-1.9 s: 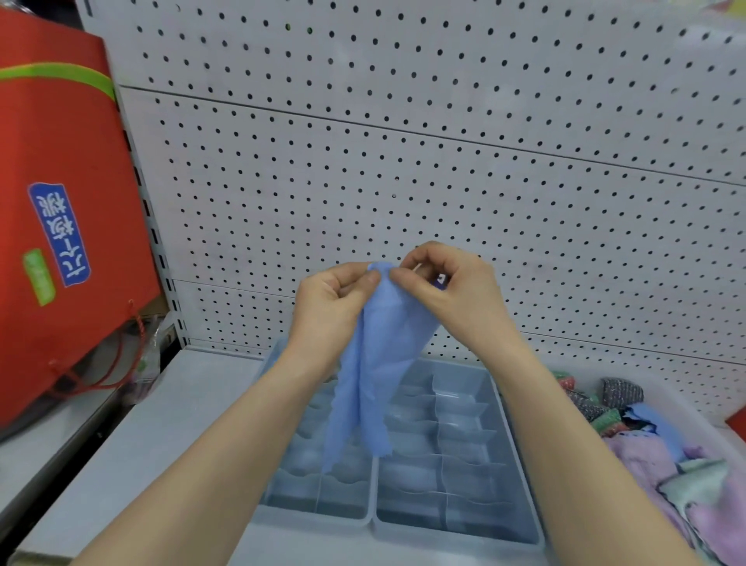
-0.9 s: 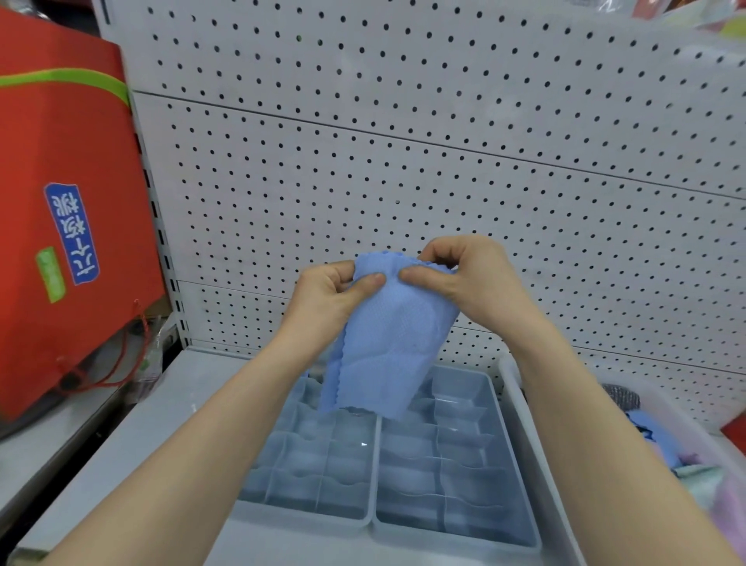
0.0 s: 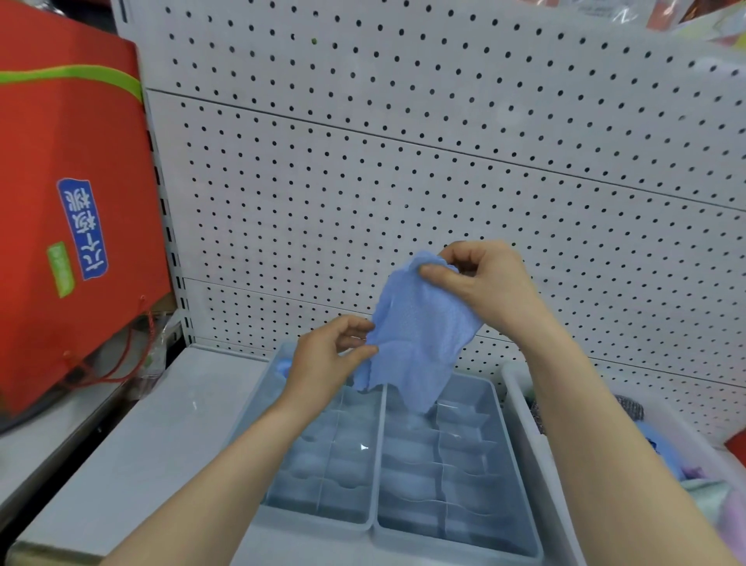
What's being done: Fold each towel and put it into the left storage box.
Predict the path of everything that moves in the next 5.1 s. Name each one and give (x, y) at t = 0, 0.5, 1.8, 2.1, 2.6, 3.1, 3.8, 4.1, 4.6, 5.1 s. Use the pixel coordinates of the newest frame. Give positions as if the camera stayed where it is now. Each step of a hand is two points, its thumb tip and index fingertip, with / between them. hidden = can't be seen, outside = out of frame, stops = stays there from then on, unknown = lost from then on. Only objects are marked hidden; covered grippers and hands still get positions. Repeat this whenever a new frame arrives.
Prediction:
light blue towel: (420, 330) (423, 339) (405, 322) (394, 320) (392, 322) (395, 317) (385, 303) (373, 277) (377, 290) (397, 329)
left hand: (373, 349)/(373, 330) (375, 335)/(369, 307) (421, 250)/(417, 256) (395, 231)/(412, 259) (394, 259)/(396, 257) (379, 278)/(412, 247) (382, 261)/(383, 256) (380, 258)/(381, 253) (375, 257)/(378, 251) (387, 287)/(396, 308)
right hand: (425, 267)/(435, 281) (447, 274)/(459, 285) (429, 240)/(416, 254) (414, 271)/(409, 257) (426, 256)/(406, 267) (420, 269)/(404, 253) (407, 287)/(407, 296) (390, 299)/(398, 285) (394, 287)/(399, 288) (401, 300)/(408, 306)

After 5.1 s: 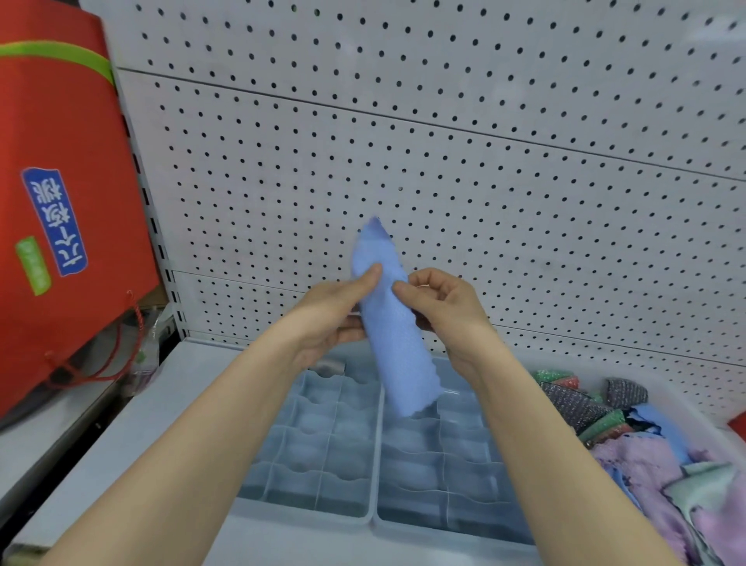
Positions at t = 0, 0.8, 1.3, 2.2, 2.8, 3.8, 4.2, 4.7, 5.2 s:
light blue towel: (393, 319) (399, 316) (400, 319) (374, 296) (376, 319) (361, 376) (356, 356) (349, 367) (360, 371)
left hand: (381, 275)/(391, 297) (375, 295)/(388, 279) (384, 289)/(386, 280) (374, 324)/(376, 304) (362, 321)/(363, 312) (345, 386)/(346, 381) (319, 370)/(329, 359) (321, 371)/(332, 355) (324, 372)/(338, 360)
right hand: (396, 289)/(404, 294) (413, 290)/(401, 277) (435, 289)/(412, 293) (387, 315)/(395, 321) (395, 324)/(406, 311) (364, 374)/(356, 371) (364, 367)/(368, 359) (383, 393)/(361, 374) (380, 358)/(373, 352)

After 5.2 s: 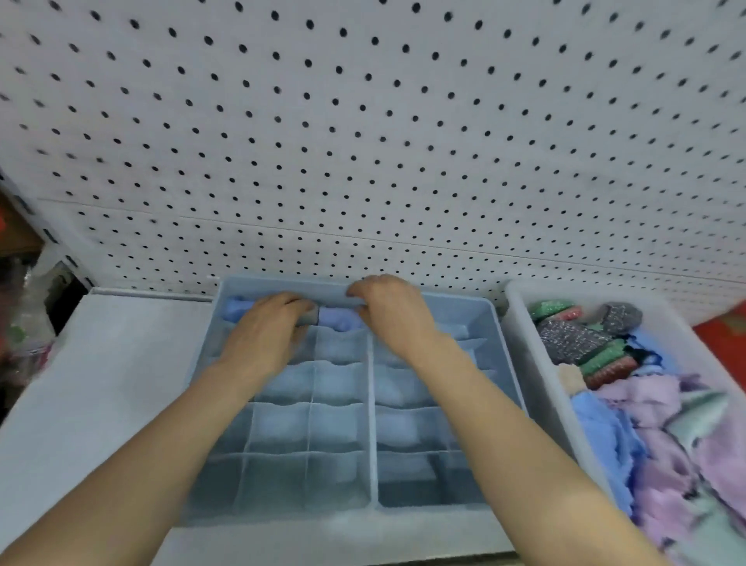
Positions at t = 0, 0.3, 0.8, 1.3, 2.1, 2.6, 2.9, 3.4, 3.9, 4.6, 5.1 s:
beige towel: (570, 378) (570, 378) (593, 357) (609, 273) (343, 267) (360, 334) (362, 343) (441, 324) (417, 303) (378, 287) (435, 291)
left hand: (296, 325)/(312, 308) (432, 341)/(447, 325) (536, 363)/(550, 343) (649, 225)/(625, 194) (302, 159)/(333, 149) (316, 178)/(349, 194) (361, 180)/(377, 226) (398, 285)/(408, 247) (381, 181)/(366, 107) (378, 241)/(364, 229) (344, 153)/(365, 176)
right hand: (366, 304)/(356, 296) (581, 311)/(564, 302) (623, 323)/(631, 325) (694, 177)/(691, 181) (377, 339)/(385, 352) (406, 250)/(420, 257) (412, 256)/(422, 261) (465, 213)/(483, 212) (502, 202)/(502, 177) (485, 181)/(482, 193) (498, 172)/(496, 164)

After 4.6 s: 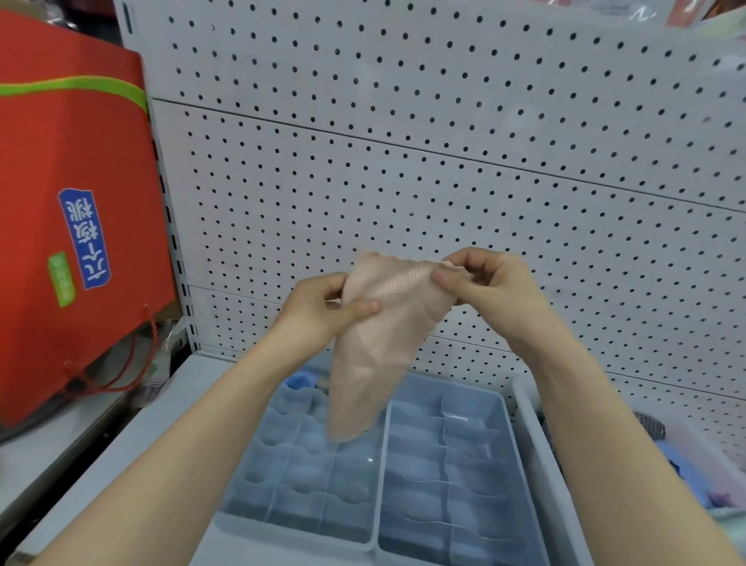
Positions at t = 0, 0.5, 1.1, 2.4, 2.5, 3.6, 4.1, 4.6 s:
beige towel: (379, 333) (409, 334) (420, 380) (394, 339) (398, 340) (387, 308) (406, 348) (413, 352)
left hand: (380, 305)/(373, 300) (363, 259)/(372, 270) (426, 291)/(416, 276) (410, 256)/(403, 266) (413, 258)/(406, 266) (377, 254)/(384, 252) (390, 314)/(397, 316) (385, 308)/(395, 295)
right hand: (435, 275)/(434, 281) (437, 269)/(437, 266) (426, 266)/(408, 281) (421, 252)/(413, 262) (420, 252)/(408, 262) (387, 353)/(383, 343) (410, 322)/(404, 305) (437, 321)/(416, 321)

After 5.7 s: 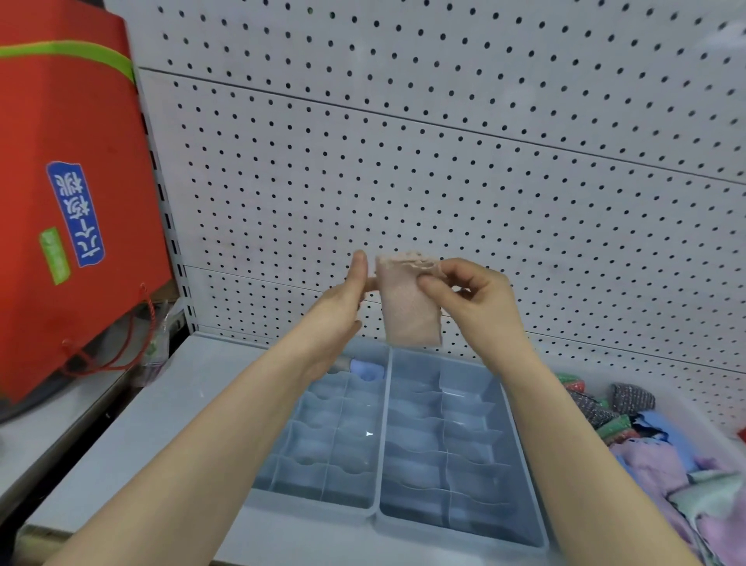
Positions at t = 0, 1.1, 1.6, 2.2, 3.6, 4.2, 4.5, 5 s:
beige towel: (409, 301) (389, 326) (359, 347) (329, 344) (299, 381) stops
blue textured towel: (605, 490) (605, 490) (605, 490) (605, 490) (605, 490) (638, 393) (558, 376) (435, 338)
left hand: (368, 257)/(396, 283) (383, 308)/(383, 296) (339, 338)/(346, 327) (256, 381)/(253, 355) (396, 403)/(412, 388) (562, 367)/(562, 373) (513, 336)/(514, 332) (395, 275)/(401, 274)
right hand: (423, 280)/(426, 288) (413, 295)/(401, 278) (393, 350)/(353, 334) (336, 359)/(340, 347) (554, 420)/(548, 399) (644, 368)/(653, 369) (562, 341)/(580, 334) (464, 287)/(468, 285)

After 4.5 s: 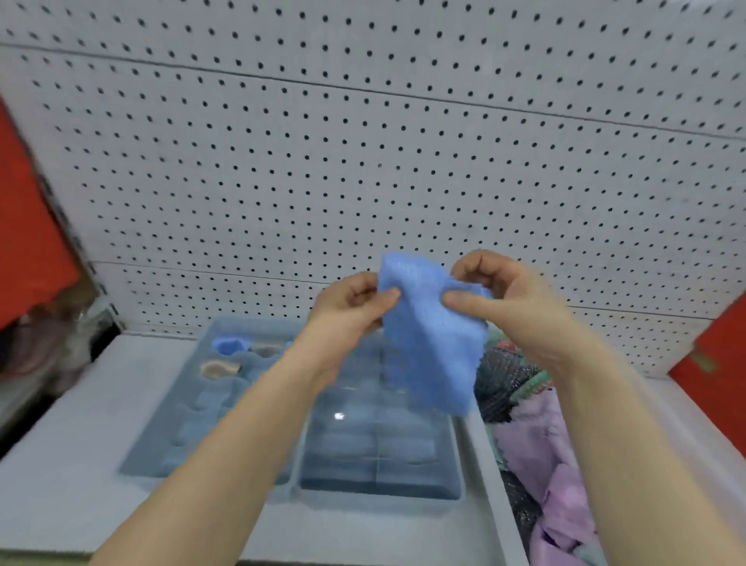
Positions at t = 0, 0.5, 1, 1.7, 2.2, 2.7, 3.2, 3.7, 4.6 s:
blue textured towel: (431, 330) (292, 304) (231, 338) (257, 308) (251, 322) (246, 308) (238, 288) (243, 282) (287, 290)
left hand: (401, 297)/(404, 293) (265, 244)/(270, 243) (237, 261)/(229, 268) (226, 251)/(230, 243) (269, 279)/(281, 259) (262, 260)/(262, 242) (242, 213)/(243, 207) (229, 200)/(234, 206) (266, 254)/(289, 261)
right hand: (445, 296)/(457, 287) (335, 250)/(340, 247) (277, 265)/(284, 269) (289, 234)/(291, 241) (283, 263)/(268, 250) (284, 250)/(285, 240) (268, 276)/(270, 263) (273, 281)/(267, 274) (334, 270)/(298, 275)

